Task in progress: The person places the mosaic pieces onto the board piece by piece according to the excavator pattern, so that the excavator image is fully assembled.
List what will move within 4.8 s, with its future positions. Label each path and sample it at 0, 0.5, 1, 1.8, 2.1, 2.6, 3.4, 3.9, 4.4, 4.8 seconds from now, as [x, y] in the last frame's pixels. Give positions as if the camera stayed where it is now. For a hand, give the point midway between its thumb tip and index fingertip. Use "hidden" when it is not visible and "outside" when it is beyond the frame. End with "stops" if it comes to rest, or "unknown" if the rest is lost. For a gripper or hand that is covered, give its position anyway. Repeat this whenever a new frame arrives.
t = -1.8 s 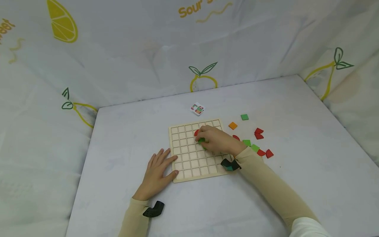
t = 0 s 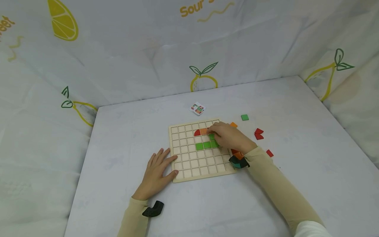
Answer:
teal green square tile: [245, 117] [245, 117] [245, 117] [245, 117] [245, 117] [243, 119] [220, 123] [202, 133] [198, 139] [197, 139]
right hand: [215, 135] [216, 136] [218, 136] [236, 121] [244, 117] [245, 120] [222, 125] [204, 135] [200, 140] [199, 140]

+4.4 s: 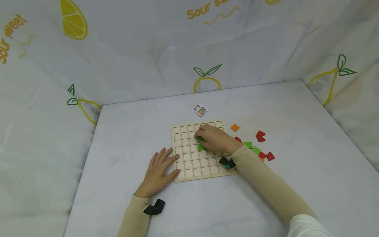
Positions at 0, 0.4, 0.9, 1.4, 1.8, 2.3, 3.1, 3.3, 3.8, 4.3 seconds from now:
red quarter-circle tile: [238, 139] [238, 139] [238, 139] [238, 139] [238, 139] [237, 140] [224, 132] [214, 133] [208, 136] [207, 138]
right hand: [202, 140] [202, 141] [209, 138] [228, 134] [240, 135] [241, 143] [226, 136] [218, 136] [210, 140] [211, 140]

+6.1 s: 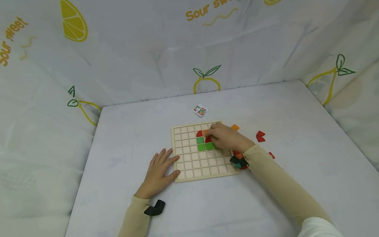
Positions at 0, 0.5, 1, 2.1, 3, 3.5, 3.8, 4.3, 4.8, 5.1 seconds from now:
blue and white tile: [233, 144] [233, 144] [233, 144] [232, 142] [228, 134] [225, 135] stops
right hand: [213, 138] [222, 134] [234, 129] [235, 145] [232, 136] [229, 138] [228, 138] [227, 138] [237, 136] [243, 138]

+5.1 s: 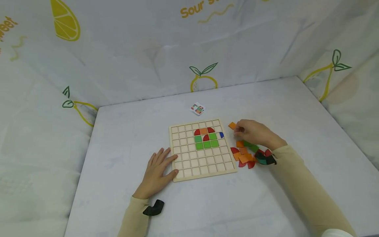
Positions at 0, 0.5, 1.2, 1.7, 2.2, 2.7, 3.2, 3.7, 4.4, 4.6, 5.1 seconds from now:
salmon square tile: [243, 151] [243, 151] [242, 147] [240, 143] [224, 139] [221, 142] stops
orange square tile: [240, 144] [240, 144] [240, 144] [240, 144] [240, 144] [240, 144] [240, 144] [240, 144] [240, 144] [236, 141] [225, 143]
right hand: [240, 136] [246, 146] [244, 149] [243, 147] [229, 140] [226, 142] [227, 142] [238, 136] [240, 143] [240, 142] [229, 146]

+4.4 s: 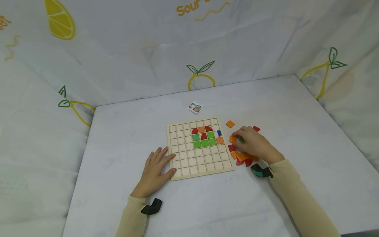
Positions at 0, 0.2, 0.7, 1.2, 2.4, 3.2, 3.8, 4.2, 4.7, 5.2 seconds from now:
orange square tile: [233, 140] [233, 140] [222, 142] [216, 148] stops
orange square tile: [230, 124] [230, 124] [230, 124] [230, 124] [230, 124] [229, 125] [230, 127] [231, 129] [230, 130] [214, 139]
right hand: [238, 141] [238, 141] [226, 144] [220, 149] [220, 154] [232, 127] [233, 130] [233, 130] [231, 131] [216, 142]

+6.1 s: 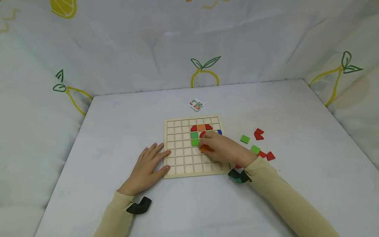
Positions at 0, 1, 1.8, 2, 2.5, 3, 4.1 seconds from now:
orange square tile: [235, 157] [235, 157] [235, 157] [234, 156] [235, 147] [234, 136] [219, 145]
red quarter-circle tile: [232, 150] [232, 150] [232, 150] [232, 150] [231, 143] [229, 133] [227, 125]
right hand: [205, 152] [222, 140] [238, 152] [238, 155] [238, 150] [236, 137] [221, 148]

